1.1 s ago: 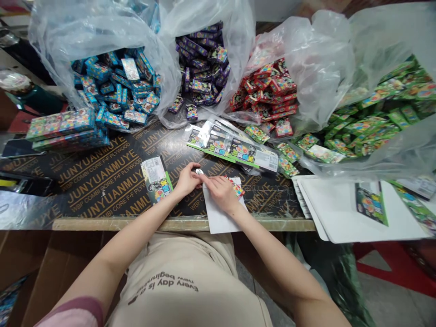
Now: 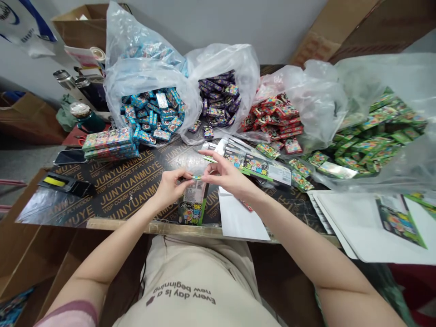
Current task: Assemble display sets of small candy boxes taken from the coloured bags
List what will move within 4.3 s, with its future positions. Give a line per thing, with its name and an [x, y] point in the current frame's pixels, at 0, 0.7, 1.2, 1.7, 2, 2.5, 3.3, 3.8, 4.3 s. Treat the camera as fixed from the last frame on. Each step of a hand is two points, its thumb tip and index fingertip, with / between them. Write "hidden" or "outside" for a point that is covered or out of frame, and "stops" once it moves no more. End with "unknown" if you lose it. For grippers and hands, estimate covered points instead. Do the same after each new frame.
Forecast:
filled candy display pack: [193, 202] [190, 203] [181, 167] [188, 203] [189, 203] [186, 203] [186, 202] [124, 174] [120, 168]
left hand: [194, 182]/[194, 182] [194, 185]/[190, 182] [158, 169]/[151, 162] [193, 180]/[194, 180] [192, 183]/[194, 185] [188, 186]/[188, 184] [191, 188]/[185, 181] [135, 176]/[142, 169] [144, 180]/[147, 166]
right hand: [201, 177]/[198, 153] [190, 177]/[195, 150] [208, 174]/[222, 157] [199, 182]/[203, 162] [203, 183]/[201, 172] [193, 177]/[198, 180] [187, 180]/[191, 168] [218, 172]/[218, 169] [242, 178]/[246, 162]

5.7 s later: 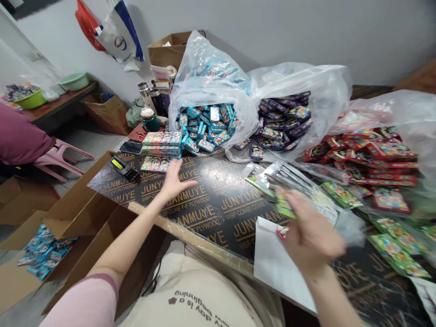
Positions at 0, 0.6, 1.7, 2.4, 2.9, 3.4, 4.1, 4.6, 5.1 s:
green and black display sleeve: [300, 202] [232, 216] [241, 225] [246, 214] [246, 221] [251, 229] [250, 232] [250, 233] [254, 234]
left hand: [196, 186]/[182, 161] [232, 214]/[248, 219] [239, 209]/[232, 217] [240, 225]/[237, 216] [242, 215]/[239, 206] [242, 202]/[244, 203] [250, 215]/[249, 211] [248, 219]/[248, 220] [244, 222]/[246, 223]
right hand: [284, 212]/[277, 193] [247, 195]/[254, 187] [252, 209]/[246, 201] [247, 228]/[246, 212] [251, 215]/[251, 208] [264, 209]/[260, 203] [261, 218]/[259, 214] [264, 221]/[262, 219] [269, 233]/[263, 227]

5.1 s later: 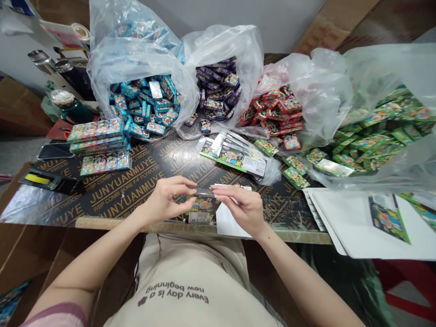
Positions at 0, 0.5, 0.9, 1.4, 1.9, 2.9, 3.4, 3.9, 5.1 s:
green and black display sleeve: [202, 205] [174, 179] [157, 189] [152, 189] [159, 193] [164, 189] [155, 192] stops
blue candy box: hidden hidden [163, 127] [162, 169] [199, 184] hidden hidden hidden hidden
purple candy box: [205, 126] [205, 126] [205, 126] [205, 126] [205, 126] [207, 126] [185, 155] [192, 189] [194, 192]
left hand: [195, 196]/[197, 196] [150, 170]/[149, 170] [138, 183]/[137, 183] [163, 163]/[167, 168] [173, 208]/[182, 177] [182, 201]/[182, 169] [175, 165]/[178, 164] [189, 177]/[191, 181] [200, 192]/[190, 184]
right hand: [216, 198]/[211, 194] [180, 151]/[183, 134] [158, 132]/[155, 126] [168, 179]/[168, 157] [197, 196]/[201, 172] [200, 136]/[210, 125] [186, 160]/[192, 145] [193, 202]/[193, 168] [194, 206]/[198, 172]

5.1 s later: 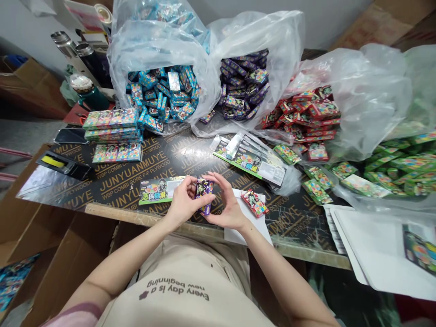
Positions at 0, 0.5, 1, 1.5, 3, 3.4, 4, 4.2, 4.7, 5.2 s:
green and black display sleeve: [166, 191] [169, 187] [176, 188] [173, 189] [172, 191] [172, 191] [174, 189] [176, 190] [187, 190] [184, 188]
purple candy box: [204, 194] [213, 181] [202, 189] hidden hidden hidden hidden hidden hidden hidden
red candy box: hidden hidden hidden [321, 151] [214, 191] [207, 191] [211, 185] [207, 191] [212, 195] hidden
green candy box: hidden hidden hidden hidden hidden hidden hidden hidden [296, 156] [290, 164]
left hand: [213, 197]/[202, 186] [188, 200]/[187, 170] [183, 201]/[187, 168] [185, 197]/[189, 171] [209, 187]/[206, 194] [215, 195]/[208, 190] [183, 200]/[191, 171] [185, 202]/[192, 170] [192, 202]/[201, 172] [194, 198]/[198, 168]
right hand: [205, 210]/[213, 175] [211, 196]/[220, 166] [201, 204]/[206, 171] [284, 151]/[303, 143] [208, 208]/[215, 172] [208, 207]/[219, 172] [212, 195]/[212, 173] [208, 203]/[207, 177] [211, 207]/[208, 179] [263, 169]/[269, 157]

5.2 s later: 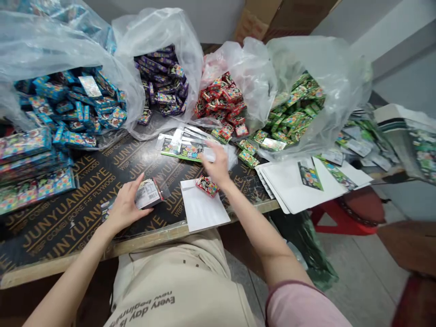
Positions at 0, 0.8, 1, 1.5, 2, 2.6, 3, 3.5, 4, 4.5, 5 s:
green and black display sleeve: [132, 200] [122, 207] [122, 207] [122, 207] [124, 202] [141, 197] [143, 210] [144, 213] [149, 213] [154, 212] [154, 214]
green candy box: [213, 145] [163, 182] [150, 207] [152, 197] [155, 193] hidden hidden hidden hidden hidden hidden
left hand: [150, 205]/[142, 174] [158, 185]/[162, 176] [155, 200]/[156, 193] [155, 194]/[153, 188] [141, 212]/[134, 174] [145, 185]/[139, 173] [134, 178]/[142, 175] [144, 188]/[143, 187] [148, 190]/[148, 191] stops
right hand: [200, 156]/[202, 144] [175, 190]/[177, 173] [169, 205]/[163, 181] [164, 205]/[157, 181] [164, 202]/[161, 178] [153, 162]/[161, 150] [160, 169]/[166, 160] [157, 183]/[156, 182] [156, 184]/[158, 184] [160, 183]/[160, 185] [163, 188]/[163, 189]

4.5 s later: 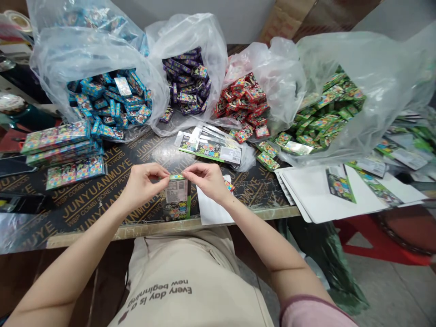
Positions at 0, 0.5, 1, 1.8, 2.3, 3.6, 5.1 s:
green and black display sleeve: [177, 197] [178, 198] [179, 200] [181, 200] [171, 201] [156, 193] [161, 198]
left hand: [173, 179]/[170, 181] [173, 181]/[169, 179] [177, 185]/[179, 185] [169, 186]/[191, 182] [175, 185]/[175, 187] [150, 182]/[149, 171] [167, 180]/[167, 178]
right hand: [182, 173]/[181, 176] [185, 178]/[185, 179] [186, 191]/[180, 187] [229, 178]/[229, 180] [193, 174]/[199, 176] [209, 177]/[211, 178] [175, 173]/[185, 164]

